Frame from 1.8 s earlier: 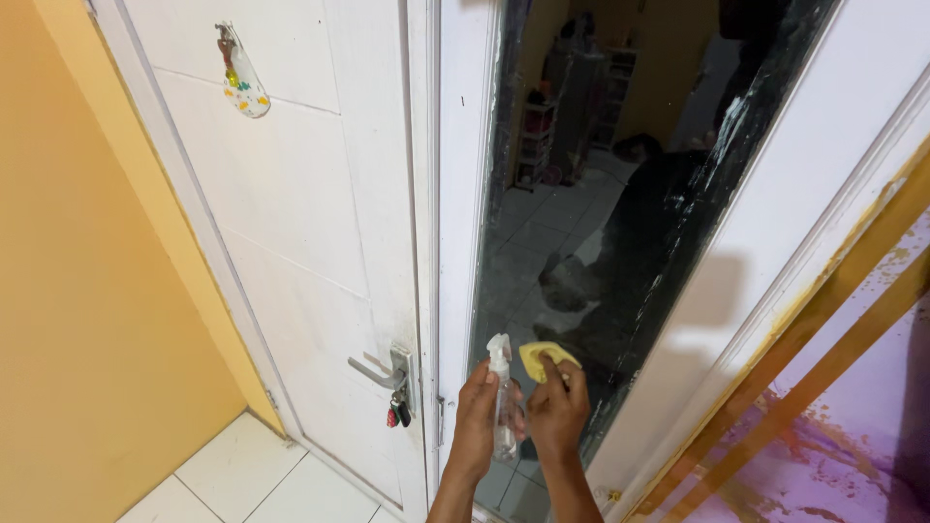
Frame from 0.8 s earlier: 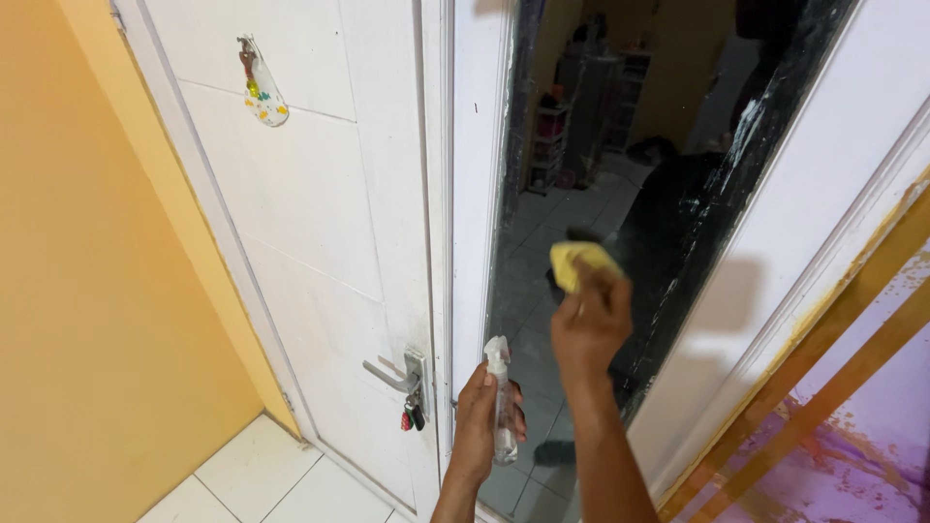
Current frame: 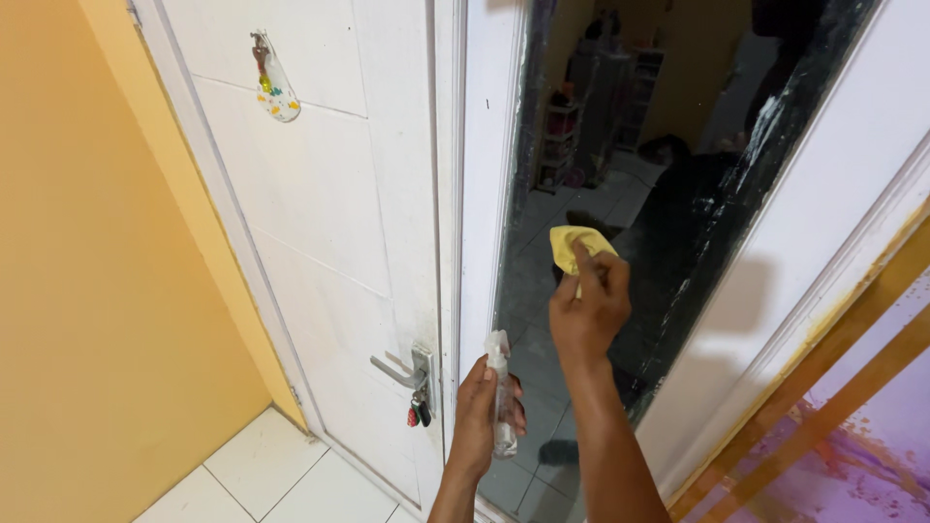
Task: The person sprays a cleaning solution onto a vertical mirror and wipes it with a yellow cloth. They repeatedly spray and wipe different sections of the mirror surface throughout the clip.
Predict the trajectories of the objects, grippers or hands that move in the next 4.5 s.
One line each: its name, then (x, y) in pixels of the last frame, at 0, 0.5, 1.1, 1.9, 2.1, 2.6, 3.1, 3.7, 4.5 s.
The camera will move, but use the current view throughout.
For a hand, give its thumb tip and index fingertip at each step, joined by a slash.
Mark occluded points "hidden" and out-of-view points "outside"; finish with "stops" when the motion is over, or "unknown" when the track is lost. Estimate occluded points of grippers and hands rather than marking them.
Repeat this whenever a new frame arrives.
clear spray bottle: (501, 395) (494, 394) (486, 394) (473, 387) (472, 386) (470, 391) (472, 397) (470, 409) (457, 402)
yellow cloth: (578, 250) (542, 327) (538, 365) (524, 360) (537, 305) (517, 359) (540, 271) (527, 276) (530, 275)
left hand: (490, 366)/(510, 351) (483, 366)/(504, 351) (476, 365)/(501, 357) (461, 361)/(481, 341) (460, 361)/(481, 340) (460, 366)/(482, 354) (462, 374)/(482, 357) (461, 385)/(478, 371) (447, 383)/(462, 363)
right hand: (574, 279)/(573, 251) (545, 344)/(541, 320) (540, 380)/(538, 354) (529, 374)/(525, 349) (538, 328)/(535, 305) (520, 372)/(515, 350) (534, 298)/(534, 275) (521, 301)/(521, 279) (526, 301)/(526, 277)

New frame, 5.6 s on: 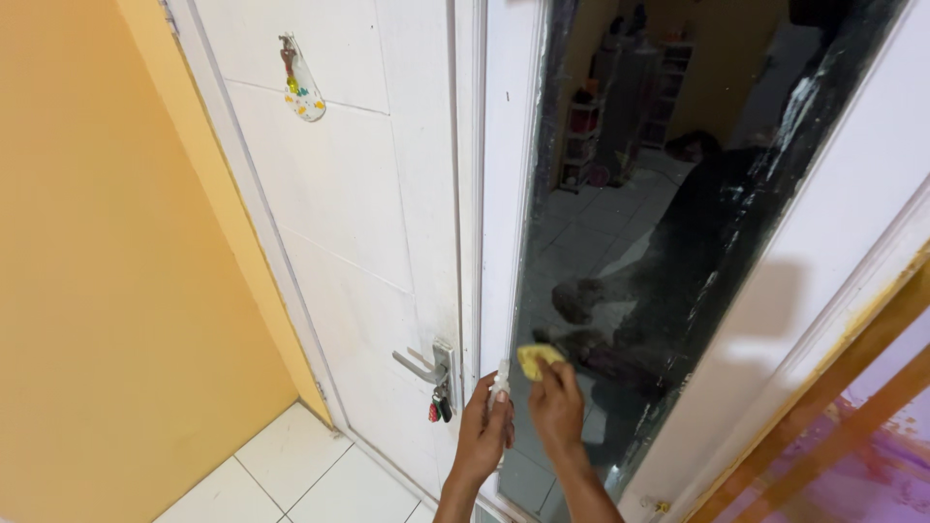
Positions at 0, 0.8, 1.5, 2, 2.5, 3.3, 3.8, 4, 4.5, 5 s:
clear spray bottle: (501, 407) (499, 407) (496, 396) (493, 393) (502, 410) (509, 418) (509, 428) (511, 421) (520, 431) (523, 427)
yellow cloth: (539, 360) (523, 355) (531, 361) (536, 394) (570, 351) (555, 412) (605, 359) (565, 418) (618, 361) (616, 385)
left hand: (502, 392)/(503, 371) (500, 398)/(502, 378) (501, 388)/(495, 370) (496, 386)/(489, 368) (507, 399)/(508, 386) (508, 397)/(521, 386) (510, 407)/(522, 398) (513, 404)/(522, 395) (522, 412)/(530, 402) (526, 405)/(534, 393)
right hand: (540, 373)/(539, 353) (527, 373)/(525, 355) (534, 377)/(531, 358) (540, 403)/(535, 383) (566, 375)/(566, 349) (557, 429)/(555, 403) (595, 382)/(598, 357) (568, 433)/(568, 408) (605, 380)/(613, 358) (607, 402)/(614, 381)

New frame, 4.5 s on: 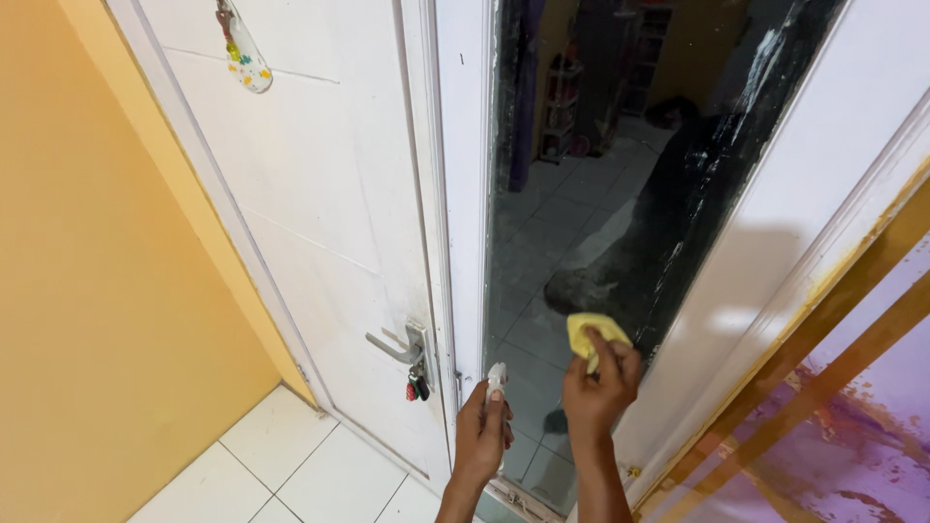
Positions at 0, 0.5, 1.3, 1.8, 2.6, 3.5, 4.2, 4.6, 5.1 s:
clear spray bottle: (497, 410) (500, 406) (506, 405) (509, 407) (516, 415) (525, 403) (529, 401) (515, 406) (503, 410)
yellow cloth: (594, 336) (593, 360) (612, 363) (579, 400) (591, 392) (612, 366) (607, 362) (571, 406) (554, 423)
left hand: (498, 390)/(507, 380) (502, 384)/(510, 371) (508, 384)/(516, 370) (512, 387)/(517, 372) (514, 406)/(518, 380) (525, 397)/(527, 371) (527, 395)/(530, 369) (515, 400)/(518, 375) (503, 403)/(507, 380)
right hand: (582, 356)/(589, 334) (583, 377)/(591, 357) (598, 382)/(606, 363) (571, 411)/(581, 392) (584, 407)/(589, 386) (601, 385)/(606, 365) (594, 383)/(602, 360) (573, 422)/(570, 398) (560, 438)/(555, 411)

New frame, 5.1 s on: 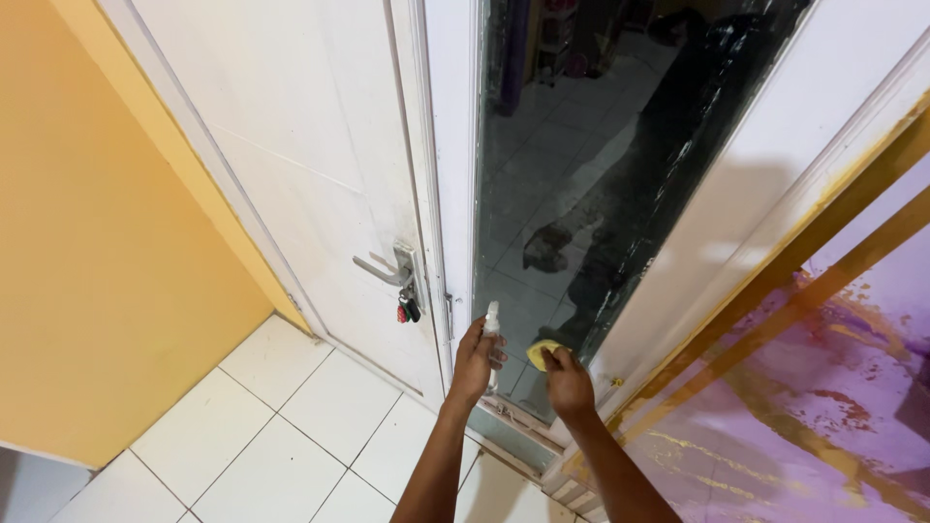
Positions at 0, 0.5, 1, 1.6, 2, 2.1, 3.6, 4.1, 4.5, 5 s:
clear spray bottle: (493, 343) (491, 346) (488, 348) (480, 356) (473, 351) (473, 351) (482, 343) (475, 343) (467, 341) (453, 335)
yellow cloth: (543, 354) (548, 312) (560, 289) (544, 278) (519, 343) (520, 331) (514, 288) (507, 334) (509, 290) (507, 302)
left hand: (492, 336)/(496, 315) (489, 337)/(494, 318) (485, 340)/(490, 322) (478, 349)/(482, 328) (470, 348)/(475, 324) (471, 347)/(475, 323) (480, 335)/(485, 313) (474, 332)/(477, 309) (465, 331)/(465, 308) (452, 332)/(449, 308)
right hand: (549, 369)/(544, 343) (551, 333)/(546, 305) (558, 311)/(556, 285) (542, 300)/(540, 277) (520, 350)/(520, 336) (522, 342)/(522, 327) (515, 305)/(514, 284) (511, 340)/(507, 324) (509, 310)/(504, 287) (504, 319)/(509, 302)

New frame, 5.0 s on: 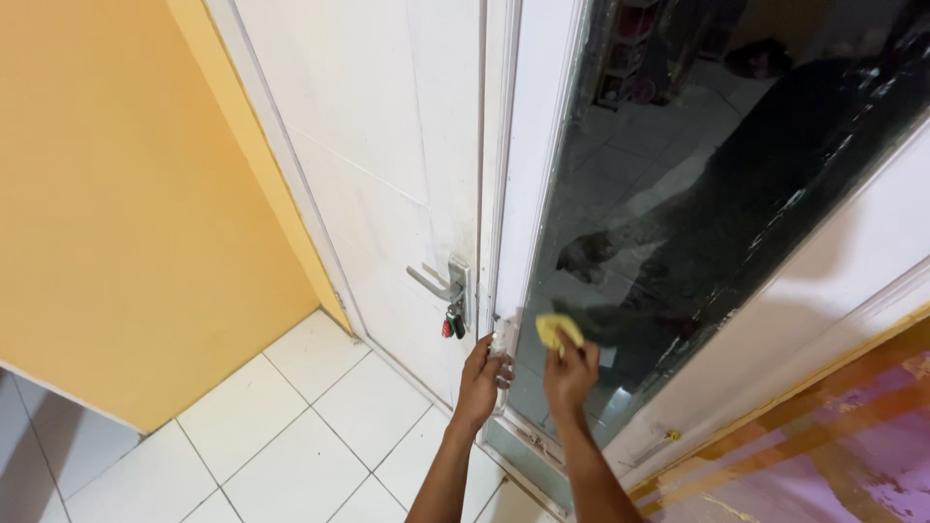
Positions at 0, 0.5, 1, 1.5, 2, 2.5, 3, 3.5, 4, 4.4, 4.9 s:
clear spray bottle: (500, 360) (499, 365) (494, 368) (481, 379) (489, 380) (495, 384) stops
yellow cloth: (558, 331) (540, 365) (527, 320) (539, 319) (530, 340) (533, 346) (532, 339) (528, 342) (525, 355) (521, 373) (529, 346)
left hand: (499, 357)/(497, 331) (496, 364)/(495, 337) (491, 365)/(490, 339) (478, 377)/(480, 355) (486, 381)/(490, 359) (493, 384)/(494, 360) (497, 391)/(498, 366) (490, 393)/(493, 375) (491, 395)/(494, 374) (489, 392)/(494, 373) (491, 394)/(502, 386)
right hand: (552, 349)/(560, 332) (539, 370)/(539, 352) (525, 335)/(528, 314) (538, 336)/(539, 317) (533, 355)/(534, 336) (535, 354)/(537, 335) (533, 354)/(535, 334) (528, 357)/(531, 339) (526, 371)/(529, 355) (521, 380)/(523, 366) (529, 360)/(530, 344)

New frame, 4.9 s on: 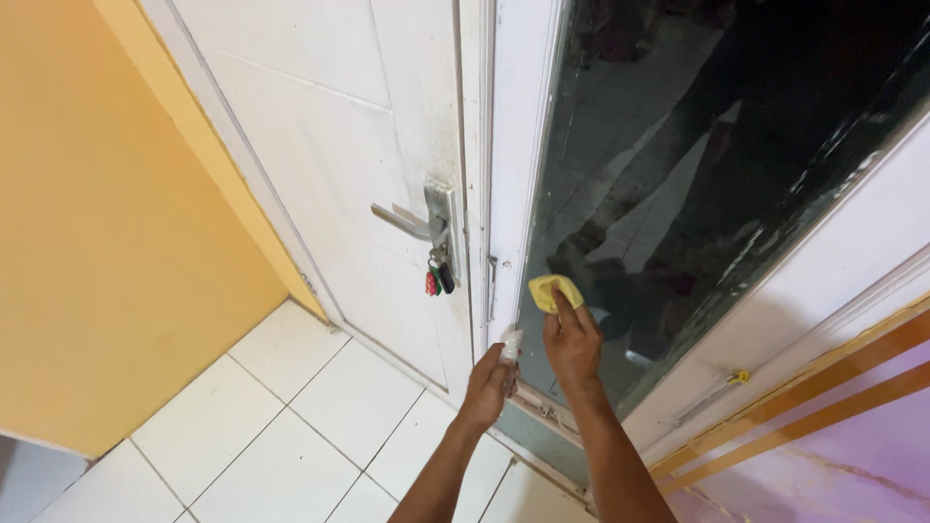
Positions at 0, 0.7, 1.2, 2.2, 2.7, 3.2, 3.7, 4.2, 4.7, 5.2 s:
clear spray bottle: (509, 359) (544, 404) (503, 386) (500, 375) (488, 385) (499, 381) (503, 388) (507, 389) (521, 384) (516, 395)
yellow cloth: (554, 293) (582, 276) (552, 346) (540, 290) (521, 353) (525, 345) (550, 318) (541, 360) (583, 330) (564, 386)
left hand: (506, 364)/(520, 352) (541, 408)/(550, 392) (503, 393)/(508, 371) (501, 386)/(503, 363) (491, 391)/(493, 367) (500, 399)/(498, 372) (508, 398)/(507, 371) (514, 399)/(510, 372) (527, 393)/(523, 365) (524, 400)/(518, 370)
right hand: (555, 312)/(556, 290) (582, 294)/(584, 267) (558, 356)/(557, 334) (540, 311)/(542, 289) (531, 373)/(524, 351) (540, 362)/(532, 341) (556, 336)/(551, 313) (552, 377)/(546, 356) (584, 349)/(582, 324) (571, 402)/(565, 384)

